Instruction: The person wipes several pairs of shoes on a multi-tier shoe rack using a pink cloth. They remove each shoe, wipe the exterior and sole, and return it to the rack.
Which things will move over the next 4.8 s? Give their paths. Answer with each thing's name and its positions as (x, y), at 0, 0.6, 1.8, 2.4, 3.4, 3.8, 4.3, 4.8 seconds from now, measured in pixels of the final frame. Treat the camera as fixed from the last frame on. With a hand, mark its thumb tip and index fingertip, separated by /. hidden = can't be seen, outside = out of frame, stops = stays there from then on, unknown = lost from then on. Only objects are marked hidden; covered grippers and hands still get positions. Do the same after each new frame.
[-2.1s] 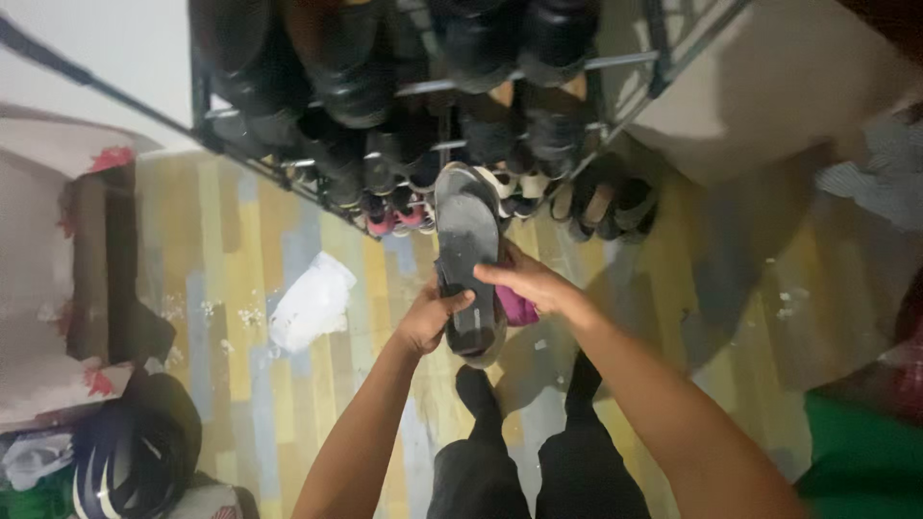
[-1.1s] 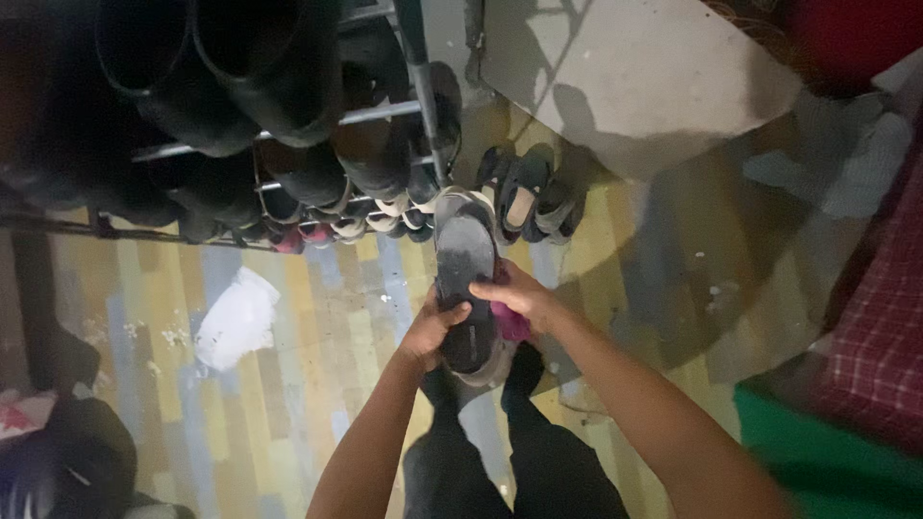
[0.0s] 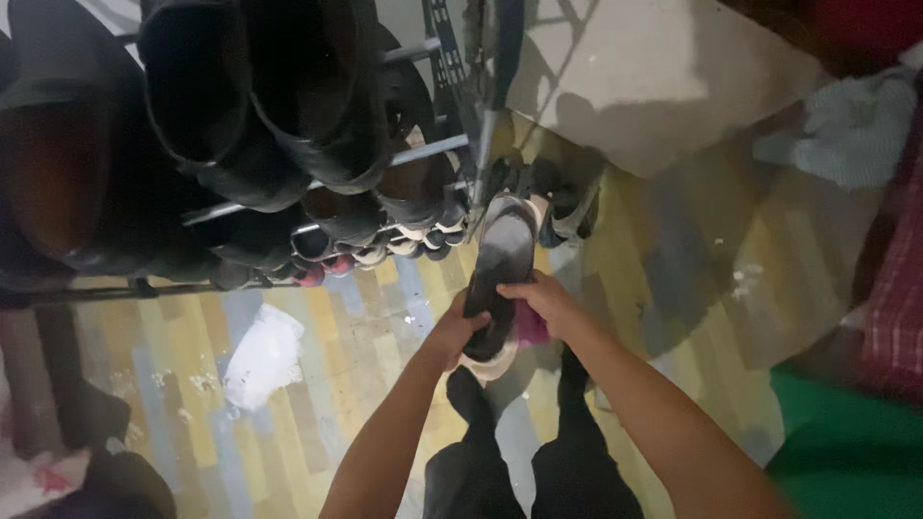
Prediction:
pink cloth: (529, 323) (602, 261) (467, 398) (445, 419) (519, 254) (510, 250) (533, 238) (506, 332)
stacked pair of dark flat sandals: (502, 281) (562, 220) (424, 362) (410, 384) (474, 263) (483, 271) (473, 235) hidden
black perforated clog with beige insole: (494, 198) (494, 198) (494, 198) (494, 198) (494, 198) (500, 201) (511, 211) (474, 270)
black perforated clog with beige insole: (539, 195) (539, 195) (539, 195) (539, 195) (531, 208) (534, 206) (540, 207) (511, 268)
left hand: (492, 314)/(483, 284) (554, 260)/(538, 236) (418, 382)/(420, 363) (407, 403)/(406, 379) (479, 287)/(468, 272) (486, 294)/(473, 281) (473, 258)/(462, 246) (484, 299)/(482, 298)
right hand: (500, 287)/(502, 278) (572, 235)/(559, 212) (428, 381)/(426, 359) (406, 396)/(409, 374) (508, 232)/(522, 219) (503, 216)/(519, 209) (534, 202)/(540, 204) (506, 292)/(510, 297)

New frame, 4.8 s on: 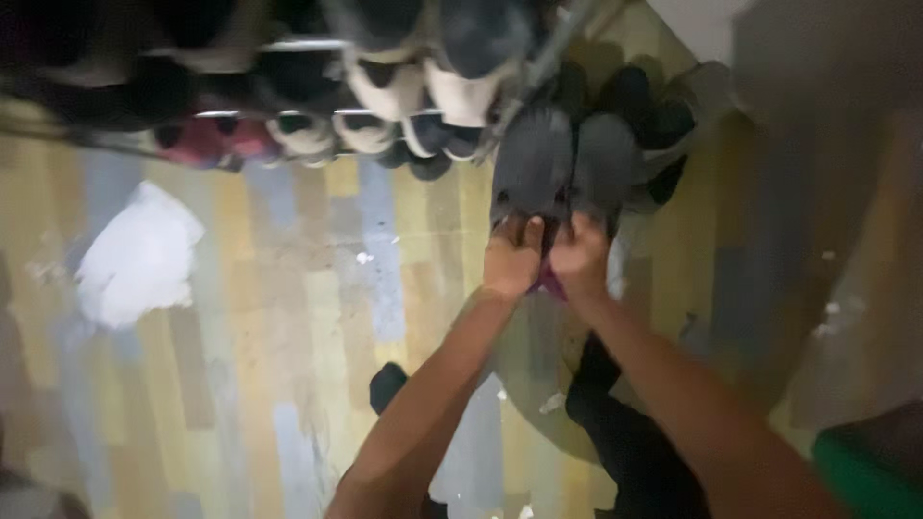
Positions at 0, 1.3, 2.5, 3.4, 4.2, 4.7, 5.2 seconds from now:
pink cloth: (549, 281) (192, 313) hidden hidden hidden hidden hidden
black perforated clog with beige insole: (532, 170) (66, 326) outside outside outside outside outside
left hand: (533, 222)/(526, 221) outside/(47, 273) outside (100, 242)/(77, 176) outside outside outside
right hand: (566, 221)/(571, 230) (150, 227)/(192, 220) unknown

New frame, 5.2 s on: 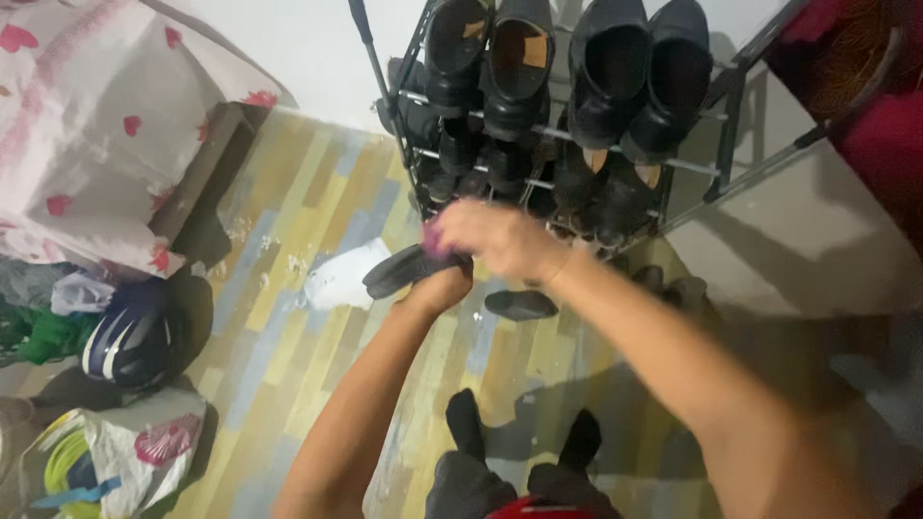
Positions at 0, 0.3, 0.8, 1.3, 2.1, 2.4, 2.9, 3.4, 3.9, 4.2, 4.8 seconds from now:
pink cloth: (436, 239) (437, 211) (494, 160) (482, 193) (448, 276) (442, 223) (482, 193) (444, 240) (465, 250) (427, 306) (473, 264)
black perforated clog with beige insole: (411, 265) (419, 260) (463, 239) (451, 202) (377, 177) (396, 162) (424, 269) (477, 323) (500, 330) (439, 328) (477, 306)
left hand: (464, 253)/(467, 236) (471, 256)/(472, 250) (459, 241)/(470, 215) (406, 210)/(432, 190) (333, 185)/(369, 158) (357, 183)/(389, 156) (431, 269)/(437, 259) (490, 313)/(491, 310) (492, 366)/(496, 362) (483, 356)/(487, 351) (460, 332)/(460, 332)
right hand: (474, 238)/(446, 243) (466, 217)/(452, 212) (508, 167)/(504, 154) (486, 228)/(488, 204) (470, 291)/(455, 273) (455, 265)/(449, 237) (512, 220)/(505, 201) (430, 238)/(414, 227) (434, 212)/(448, 209) (432, 301)/(435, 297) (491, 268)/(487, 259)

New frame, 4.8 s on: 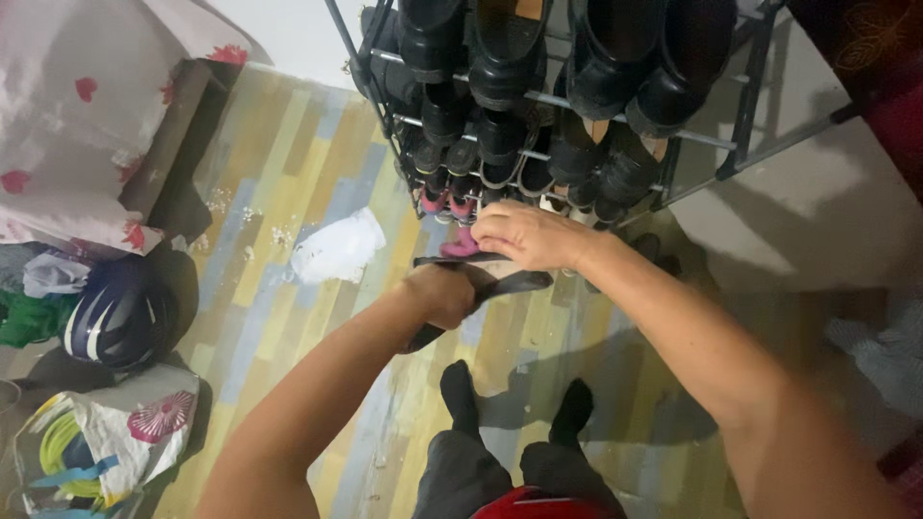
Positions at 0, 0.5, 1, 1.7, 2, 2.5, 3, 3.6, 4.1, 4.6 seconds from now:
pink cloth: (461, 242) (484, 216) (615, 82) (651, 105) (660, 94) (508, 69) (537, 83) (559, 91) (688, 77) (722, 127)
black perforated clog with beige insole: (469, 285) (445, 256) (427, 230) (435, 239) (436, 238) (407, 262) (394, 263) (399, 236) (417, 240) (433, 251)
pair of black leather shoes: (649, 55) (649, 55) outside (683, 17) (675, 17) (694, 12) (694, 12) (694, 12) (694, 12) (720, 14)
pair of black loafers with tan insoles: (472, 40) (472, 40) (472, 40) (472, 40) (472, 40) outside outside outside (561, 12) (561, 12)
left hand: (452, 313)/(451, 312) (465, 280)/(477, 269) (447, 228)/(444, 223) (456, 241)/(454, 238) (455, 240)/(454, 235) (425, 262)/(422, 255) (411, 263)/(410, 259) (405, 228)/(409, 223) (427, 228)/(431, 225) (442, 241)/(446, 237)
right hand: (480, 246)/(476, 237) (501, 231)/(506, 227) (640, 24)/(681, 24) (704, 46)/(720, 36) (681, 18)/(711, 3) outside outside (560, 6)/outside (715, 10)/outside (719, 67)/(749, 61)

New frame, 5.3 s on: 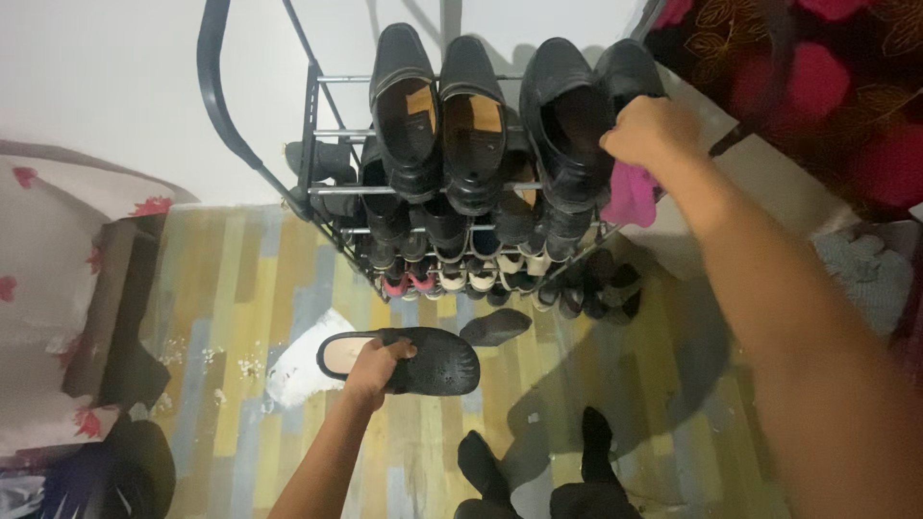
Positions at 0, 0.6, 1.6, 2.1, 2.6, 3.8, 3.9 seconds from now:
pink cloth: (630, 195) (578, 156) (497, 177) (513, 205) (510, 206) (548, 346) (528, 336)
black perforated clog with beige insole: (401, 360) (404, 357) (379, 317) (336, 88) hidden hidden hidden
black perforated clog with beige insole: (495, 327) (495, 327) (495, 327) (495, 327) (495, 327) (461, 319) (460, 319)
pair of black leather shoes: (594, 118) (521, 172) stops
pair of black loafers with tan insoles: (440, 118) (440, 118) (462, 99) (472, 115) hidden hidden hidden
left hand: (410, 348)/(411, 340) (414, 345)/(416, 337) (363, 305)/(376, 288) (314, 88)/(325, 75) (312, 132)/(311, 129) (444, 317)/(454, 312) (430, 329)/(444, 321)
right hand: (611, 138)/(628, 137) (531, 104)/(556, 102) (451, 123)/(481, 111) (459, 142)/(495, 140) (461, 201)/(491, 197) (547, 330)/(552, 334) (529, 331)/(533, 327)

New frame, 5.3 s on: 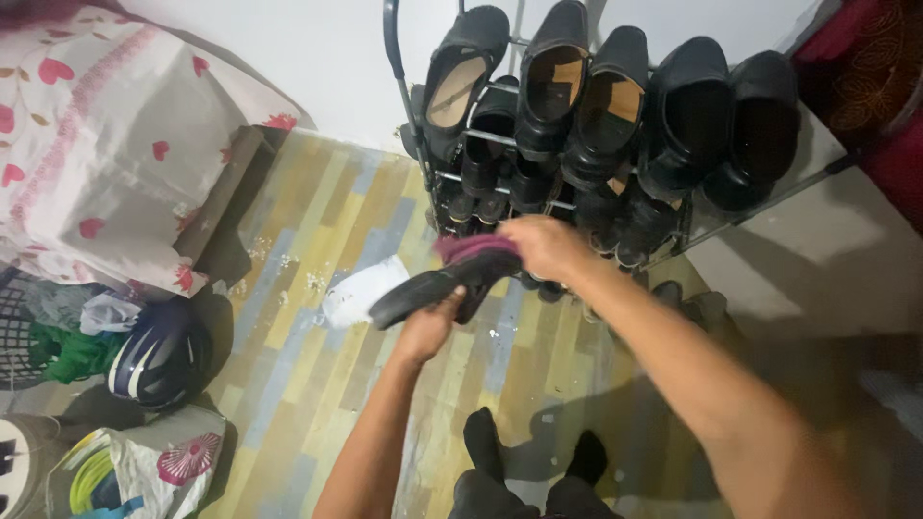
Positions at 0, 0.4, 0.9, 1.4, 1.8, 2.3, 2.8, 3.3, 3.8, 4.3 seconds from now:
pink cloth: (473, 247) (455, 240) (534, 145) (456, 173) (458, 183) (460, 154) (462, 259) (471, 211) (526, 242) (467, 263)
black perforated clog with beige insole: (444, 285) (433, 276) (476, 225) (460, 232) (466, 234) (468, 223) (420, 172) (427, 172) (443, 221) (456, 288)
left hand: (458, 292)/(460, 291) (463, 278)/(461, 281) (427, 232)/(469, 216) (426, 226)/(471, 205) (422, 222)/(479, 201) (426, 223)/(460, 205) (382, 193)/(406, 174) (392, 193)/(417, 171) (440, 219)/(443, 209) (490, 315)/(486, 311)
right hand: (512, 241)/(499, 233) (483, 240)/(473, 233) (525, 198)/(528, 171) (475, 200)/(467, 166) (487, 183)/(476, 156) (499, 138)/(494, 110) (480, 281)/(468, 256) (472, 266)/(457, 245) (539, 245)/(539, 222) (481, 286)/(464, 276)

